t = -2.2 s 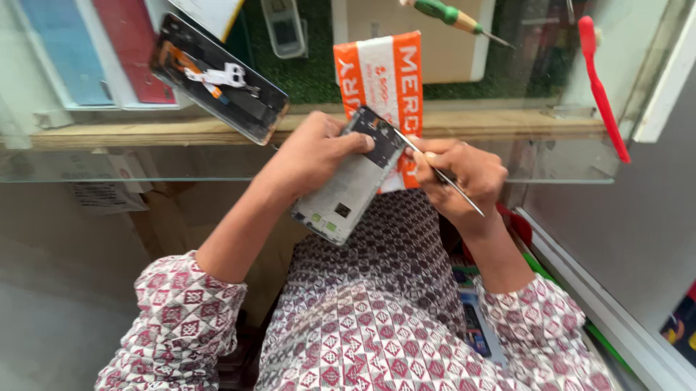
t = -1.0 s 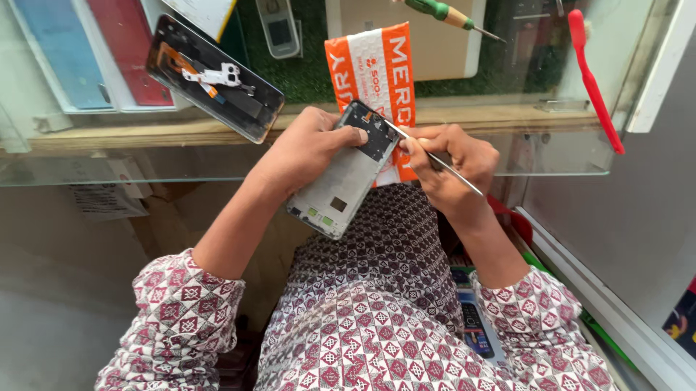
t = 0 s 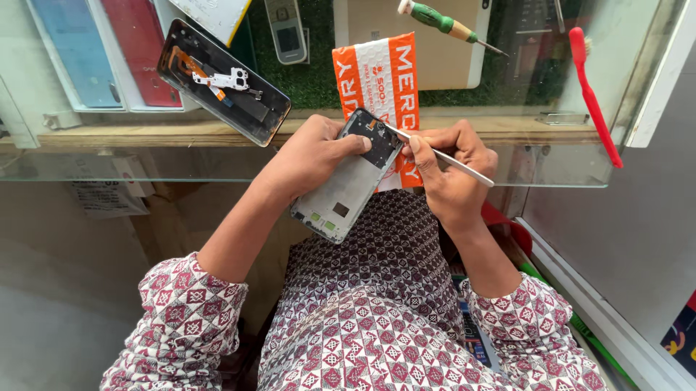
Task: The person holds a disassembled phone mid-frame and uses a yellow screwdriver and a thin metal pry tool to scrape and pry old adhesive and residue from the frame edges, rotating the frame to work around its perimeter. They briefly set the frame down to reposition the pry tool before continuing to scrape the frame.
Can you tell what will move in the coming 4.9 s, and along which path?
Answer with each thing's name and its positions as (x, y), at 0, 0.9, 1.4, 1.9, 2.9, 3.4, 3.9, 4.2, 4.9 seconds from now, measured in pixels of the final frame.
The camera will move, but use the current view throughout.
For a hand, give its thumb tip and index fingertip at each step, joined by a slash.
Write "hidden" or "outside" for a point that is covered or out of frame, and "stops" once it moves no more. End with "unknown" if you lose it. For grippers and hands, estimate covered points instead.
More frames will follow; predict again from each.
gray phone mid-frame: (348, 177) (351, 189) (353, 191) (354, 189) stops
thin metal pry tool: (442, 155) (424, 176) (424, 177) (431, 167) (425, 166) (425, 169) (423, 166) (422, 165) (425, 161)
left hand: (365, 143)/(367, 157) (372, 154)/(376, 169) (375, 154)/(378, 169) (376, 153)/(377, 165) (374, 150)/(373, 165) (377, 153)/(379, 166) (378, 152)/(376, 167) stops
right hand: (418, 135)/(427, 145) (400, 154)/(414, 155) (400, 158)/(415, 158) (405, 147)/(419, 156) (400, 143)/(411, 151) stops

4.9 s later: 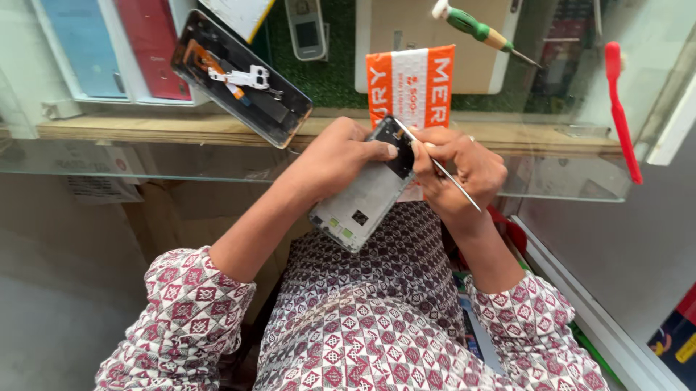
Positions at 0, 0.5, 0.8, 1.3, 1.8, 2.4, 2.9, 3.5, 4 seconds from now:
thin metal pry tool: (437, 164) (435, 166) (436, 160) (439, 158) (431, 145) (433, 155) stops
right hand: (415, 144)/(429, 152) (413, 143)/(426, 151) (411, 140)/(426, 150) (414, 139)/(425, 147) (411, 126)/(418, 132) (409, 132)/(418, 142) (406, 131)/(416, 139) (410, 128)/(421, 140) (413, 133)/(423, 141)

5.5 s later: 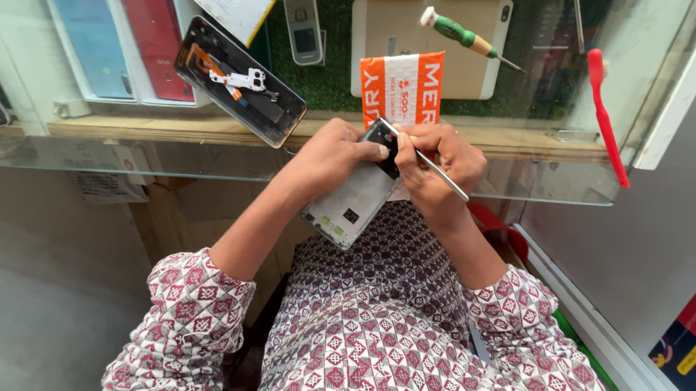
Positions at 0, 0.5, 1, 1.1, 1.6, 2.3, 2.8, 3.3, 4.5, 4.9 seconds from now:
gray phone mid-frame: (353, 186) (352, 186) (355, 185) (355, 185) (360, 184) (352, 180) (354, 167) (366, 213) (359, 133) (362, 127)
thin metal pry tool: (424, 160) (423, 159) (426, 164) (428, 165) (432, 170) (421, 162) (442, 141) (472, 185) (442, 224) (440, 219)
left hand: (382, 152)/(379, 165) (380, 151)/(379, 165) (383, 153)/(380, 165) (384, 154)/(383, 165) (388, 152)/(388, 162) (383, 145)/(384, 155) (384, 138)/(381, 149) (393, 172)/(405, 187) (382, 146)/(377, 130) (387, 140)/(383, 131)
right hand: (402, 134)/(411, 139) (401, 133)/(409, 140) (407, 136)/(415, 146) (408, 137)/(416, 147) (411, 142)/(422, 150) (398, 136)/(404, 143) (423, 121)/(427, 120) (435, 182)/(437, 163) (436, 206)/(441, 198) (432, 200)/(439, 197)

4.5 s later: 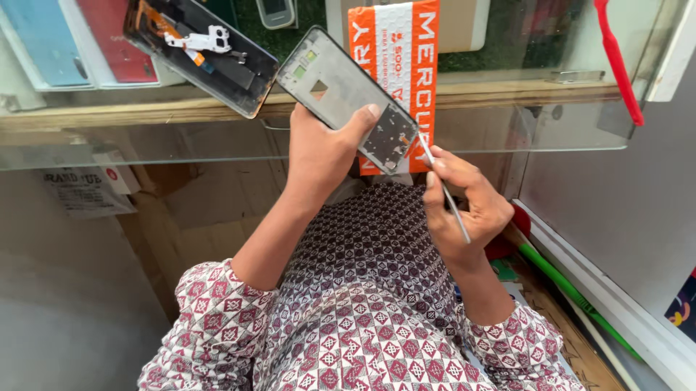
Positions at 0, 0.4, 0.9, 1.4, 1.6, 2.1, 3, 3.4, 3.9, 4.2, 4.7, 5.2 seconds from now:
gray phone mid-frame: (347, 100) (350, 92) (349, 86) (354, 87) (352, 89) (352, 87) (348, 77) (351, 79) (351, 82) (350, 84) stops
thin metal pry tool: (444, 187) (441, 182) (431, 169) (430, 169) (426, 171) (427, 170) (439, 165) (448, 170) stops
left hand: (373, 111)/(366, 96) (378, 104)/(372, 95) (379, 97)/(371, 86) (381, 98)/(377, 92) (380, 99)/(374, 91) (380, 97)/(376, 93) (373, 87)/(368, 74) (374, 87)/(367, 75) (377, 93)/(373, 84) (375, 95)/(371, 86) stops
right hand: (435, 169)/(440, 160) (431, 163)/(438, 159) (424, 146)/(434, 146) (423, 150)/(431, 147) (420, 150)/(428, 149) (419, 152)/(426, 150) (427, 142)/(436, 142) (437, 145)/(438, 142) (432, 150)/(438, 146) (432, 153)/(440, 153) stops

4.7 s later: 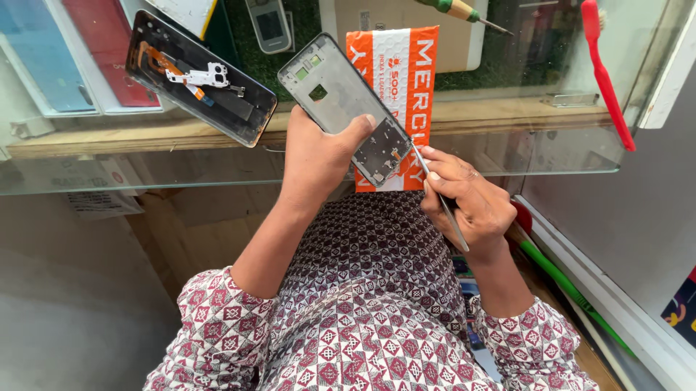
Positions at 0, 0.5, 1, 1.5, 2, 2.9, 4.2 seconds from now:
thin metal pry tool: (439, 195) (442, 195) (442, 190) (441, 187) (441, 188) (434, 177) (430, 168)
right hand: (427, 175)/(436, 176) (426, 177)/(434, 175) (426, 173)/(434, 172) (425, 172)/(431, 168) (422, 166)/(428, 166) (421, 158)/(424, 157) (414, 154)/(423, 151)

